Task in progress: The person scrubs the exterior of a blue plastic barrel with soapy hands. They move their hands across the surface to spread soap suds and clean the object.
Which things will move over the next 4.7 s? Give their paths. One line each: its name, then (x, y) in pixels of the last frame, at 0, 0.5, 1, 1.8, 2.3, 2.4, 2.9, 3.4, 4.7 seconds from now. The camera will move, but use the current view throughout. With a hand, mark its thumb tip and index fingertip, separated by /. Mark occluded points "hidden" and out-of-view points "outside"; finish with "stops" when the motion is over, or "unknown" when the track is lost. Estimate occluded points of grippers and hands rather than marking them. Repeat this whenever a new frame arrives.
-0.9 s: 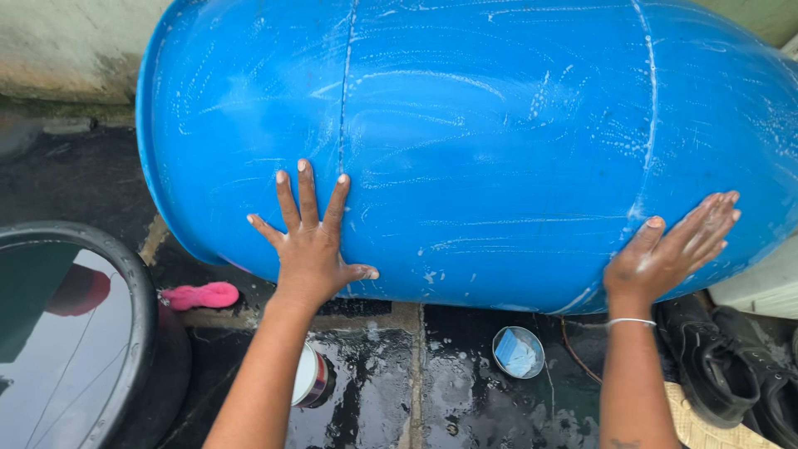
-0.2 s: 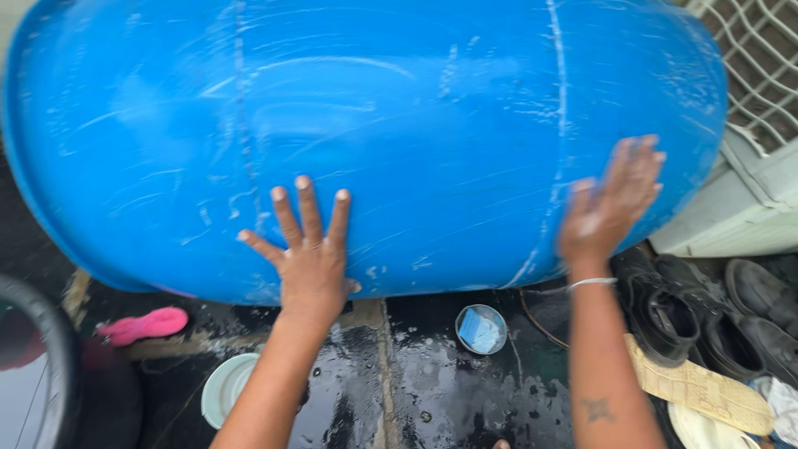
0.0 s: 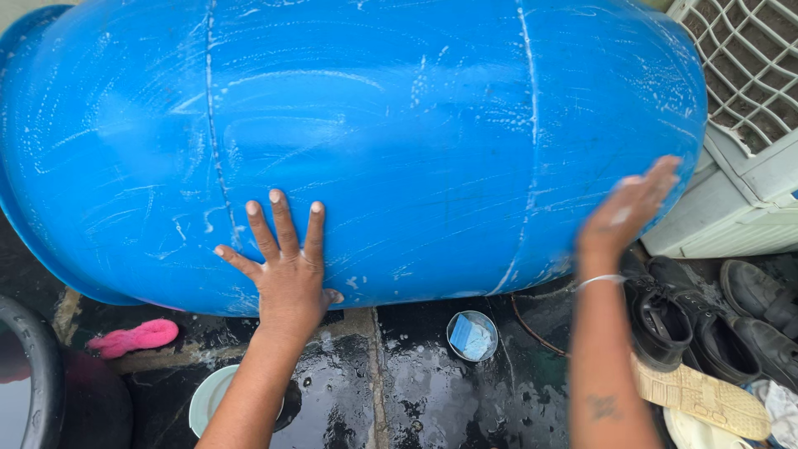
right hand: (619, 172)/(660, 145) (687, 142)/(710, 119) (632, 128)/(667, 93) (688, 147)/(707, 129) (511, 191)/(558, 155) (569, 140)/(612, 101) (501, 261)/(556, 256) (489, 122)/(523, 67) (531, 193)/(562, 156)

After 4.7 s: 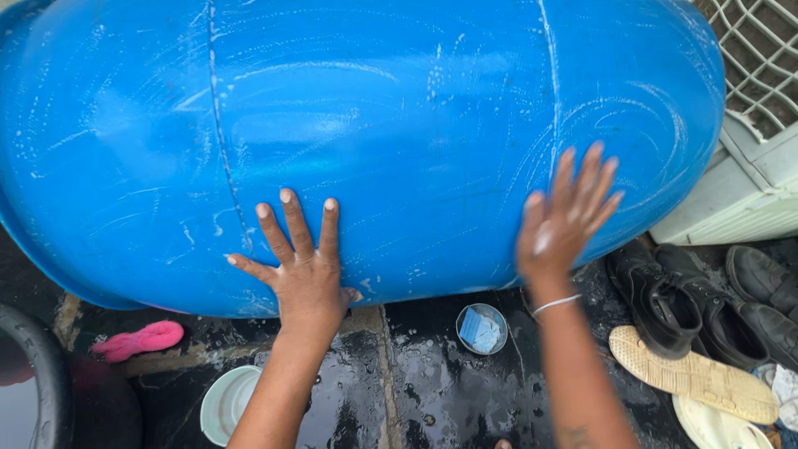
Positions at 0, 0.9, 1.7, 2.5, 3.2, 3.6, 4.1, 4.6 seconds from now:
right hand: (546, 191)/(580, 152) (688, 143)/(724, 126) (684, 115)/(719, 92) (698, 99)/(728, 83) (557, 177)/(612, 150) (614, 138)/(663, 96) (632, 237)/(637, 224) (677, 149)/(718, 122)

